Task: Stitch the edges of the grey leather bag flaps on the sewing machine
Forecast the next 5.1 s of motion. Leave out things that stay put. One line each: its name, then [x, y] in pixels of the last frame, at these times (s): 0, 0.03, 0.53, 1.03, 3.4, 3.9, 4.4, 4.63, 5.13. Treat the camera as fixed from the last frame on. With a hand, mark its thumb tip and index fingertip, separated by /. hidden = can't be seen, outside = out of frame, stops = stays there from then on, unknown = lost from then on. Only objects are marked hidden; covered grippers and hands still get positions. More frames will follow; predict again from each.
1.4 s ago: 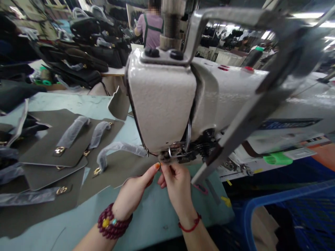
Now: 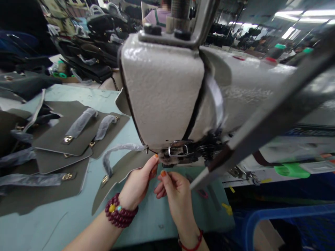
grey leather bag flap with plastic-wrapped handle: [128, 166] [128, 167] [130, 180] [131, 179] [125, 185] [133, 199] [142, 208] [147, 211] [159, 201]
left hand: [158, 155]/[151, 172] [158, 155]/[151, 172] [157, 178]/[156, 195] [121, 194]/[127, 191] unknown
right hand: [163, 170]/[158, 183] [163, 170]/[158, 183] [167, 176]/[161, 188] [134, 201]/[131, 194] [151, 165]/[151, 181] [154, 167]/[155, 182] [158, 168]/[161, 183] [160, 168]/[164, 182] [164, 168]/[168, 181]

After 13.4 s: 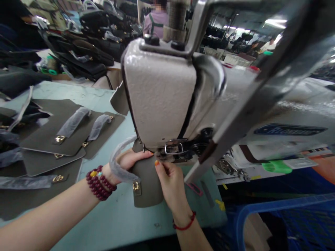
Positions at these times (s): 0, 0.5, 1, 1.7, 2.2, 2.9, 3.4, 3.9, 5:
grey leather bag flap with plastic-wrapped handle: [147, 171] [148, 172] [149, 170] [149, 169] [150, 170] [140, 166] [140, 167] [141, 167] hidden
right hand: [157, 163]/[159, 177] [156, 166]/[155, 180] [170, 162]/[171, 172] [170, 162]/[170, 172] [166, 168]/[161, 173] [158, 175]/[154, 186] [157, 180]/[154, 195] [160, 182]/[156, 198] [159, 167]/[153, 177]

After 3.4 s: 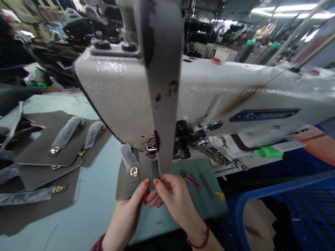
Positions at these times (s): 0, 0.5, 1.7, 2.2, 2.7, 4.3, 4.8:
grey leather bag flap with plastic-wrapped handle: [136, 167] [137, 168] hidden [129, 156] [128, 165] [111, 172] [115, 169]
left hand: [146, 179]/[148, 185] [147, 183]/[146, 195] unknown
right hand: [153, 178]/[152, 193] [156, 180]/[154, 195] [154, 165]/[150, 176] [158, 169]/[154, 177] [159, 163]/[154, 173] [157, 174]/[151, 189] [156, 163]/[149, 175]

